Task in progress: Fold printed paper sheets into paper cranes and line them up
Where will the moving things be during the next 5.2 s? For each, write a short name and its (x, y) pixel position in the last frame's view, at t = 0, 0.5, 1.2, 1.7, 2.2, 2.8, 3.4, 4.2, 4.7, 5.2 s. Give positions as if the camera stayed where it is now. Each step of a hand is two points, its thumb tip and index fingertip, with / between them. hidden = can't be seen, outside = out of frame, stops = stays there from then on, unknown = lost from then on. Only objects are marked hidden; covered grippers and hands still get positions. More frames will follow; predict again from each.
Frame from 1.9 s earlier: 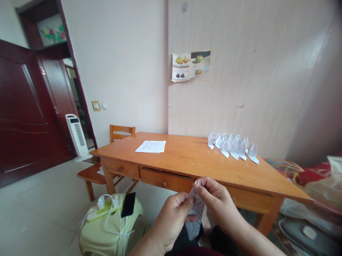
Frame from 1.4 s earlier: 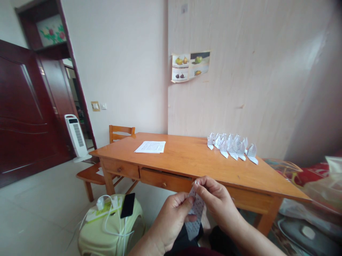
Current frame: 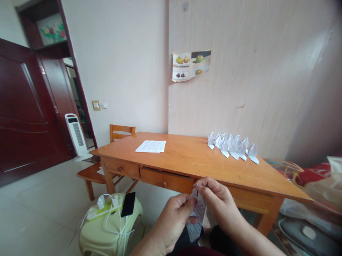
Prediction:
folded printed paper crane: (197, 210) (198, 210) (190, 203) (191, 203) (192, 204) (194, 205) (195, 206) (189, 201) (190, 202) (184, 199)
left hand: (198, 198)/(202, 202) (198, 198)/(203, 204) (187, 190)/(192, 192) (192, 193)/(195, 194) (194, 195)/(196, 196) (196, 198)/(197, 201) (198, 201)/(199, 204) (187, 190)/(188, 190) (187, 191)/(188, 190) (182, 187)/(183, 188)
right hand: (198, 185)/(197, 191) (199, 185)/(200, 193) (196, 187)/(195, 192) (194, 189)/(194, 196) (190, 188)/(192, 193) (192, 185)/(193, 189) (195, 182)/(195, 186) (193, 189)/(193, 195) (192, 189)/(191, 196) (188, 198)/(188, 203)

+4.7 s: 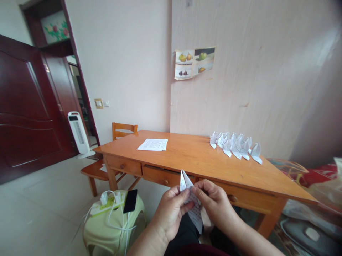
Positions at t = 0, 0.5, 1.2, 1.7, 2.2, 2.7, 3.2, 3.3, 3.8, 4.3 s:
folded printed paper crane: (192, 200) (186, 197) (188, 204) (191, 201) (190, 200) (191, 199) (190, 199) (190, 198) (191, 195) (204, 180)
left hand: (189, 189)/(191, 189) (185, 186)/(185, 186) (185, 188)/(186, 188) (191, 196)/(189, 198) (190, 195)/(189, 198) (188, 193)/(189, 196) (187, 192)/(186, 197) (187, 192)/(187, 195) (190, 189)/(187, 192) (205, 174)/(201, 173)
right hand: (194, 188)/(193, 194) (190, 196)/(190, 202) (188, 199)/(192, 209) (192, 194)/(193, 203) (193, 193)/(192, 203) (194, 192)/(193, 200) (194, 191)/(197, 201) (194, 191)/(197, 202) (197, 187)/(196, 197) (206, 171)/(205, 176)

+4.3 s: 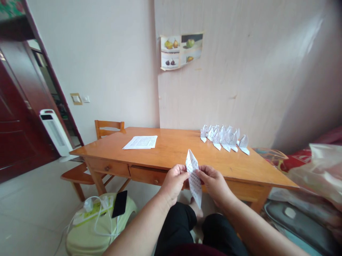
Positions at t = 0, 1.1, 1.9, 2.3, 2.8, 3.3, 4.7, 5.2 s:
folded printed paper crane: (193, 178) (198, 191) (200, 196) (202, 195) (203, 195) (203, 197) (198, 197) (197, 197)
left hand: (194, 172)/(190, 170) (198, 174)/(192, 179) (200, 178)/(195, 182) (202, 177)/(196, 183) (198, 173)/(199, 182) (208, 195)/(203, 185) (198, 189)/(199, 182) (195, 189)/(196, 186)
right hand: (195, 169)/(194, 173) (205, 191)/(196, 182) (205, 189)/(198, 186) (203, 185)/(201, 186) (205, 183)/(206, 188) (204, 186)/(205, 189) (201, 187)/(206, 196) (201, 188)/(204, 195)

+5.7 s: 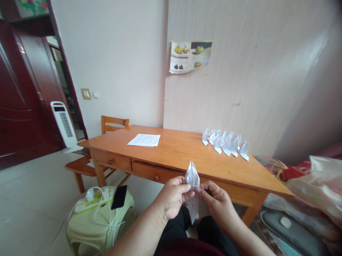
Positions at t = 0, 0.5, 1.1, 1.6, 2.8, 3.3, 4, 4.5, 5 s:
left hand: (194, 187)/(192, 184) (192, 188)/(192, 187) (197, 190)/(196, 190) (196, 192)/(195, 191) (197, 191)/(197, 196) (197, 186)/(195, 193) (198, 190)/(199, 195) (193, 183)/(195, 185) (193, 183)/(194, 187)
right hand: (198, 189)/(200, 194) (196, 191)/(199, 201) (202, 186)/(205, 179) (206, 180)/(209, 178) (198, 185)/(198, 187) (195, 188)/(194, 182) (200, 177)/(194, 179) (202, 178)/(195, 179) (199, 182)/(200, 192)

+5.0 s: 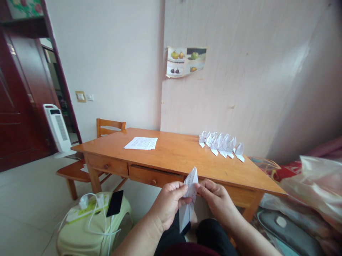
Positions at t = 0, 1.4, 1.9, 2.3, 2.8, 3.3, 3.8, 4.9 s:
folded printed paper crane: (189, 195) (192, 204) (189, 201) (186, 198) (187, 198) (188, 199) (190, 197) (185, 193)
left hand: (192, 186)/(193, 190) (195, 190)/(197, 203) (192, 187)/(194, 196) (187, 183)/(189, 189) (187, 183)/(190, 187) (187, 183)/(189, 186) (188, 183)/(188, 186) (185, 184)/(186, 185)
right hand: (197, 185)/(199, 195) (197, 182)/(198, 191) (196, 181)/(195, 192) (190, 193)/(194, 203) (191, 190)/(196, 202) (193, 189)/(197, 203) (192, 188)/(194, 196) (193, 193)/(187, 188)

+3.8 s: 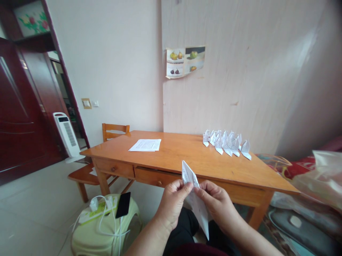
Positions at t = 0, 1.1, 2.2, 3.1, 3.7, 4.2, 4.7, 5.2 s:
folded printed paper crane: (195, 198) (190, 193) (192, 195) (192, 186) (191, 184) (190, 183) (192, 181) (194, 177)
left hand: (193, 183)/(193, 186) (189, 185)/(191, 185) (194, 192)/(195, 191) (193, 203)/(197, 198) (199, 198)/(199, 195) (199, 197)/(198, 192) (199, 194)/(200, 190) (196, 187)/(196, 190)
right hand: (196, 188)/(200, 196) (198, 193)/(192, 188) (199, 203)/(190, 199) (195, 193)/(198, 199) (197, 188)/(201, 195) (196, 192)/(195, 201) (199, 189)/(199, 199) (196, 188)/(198, 200)

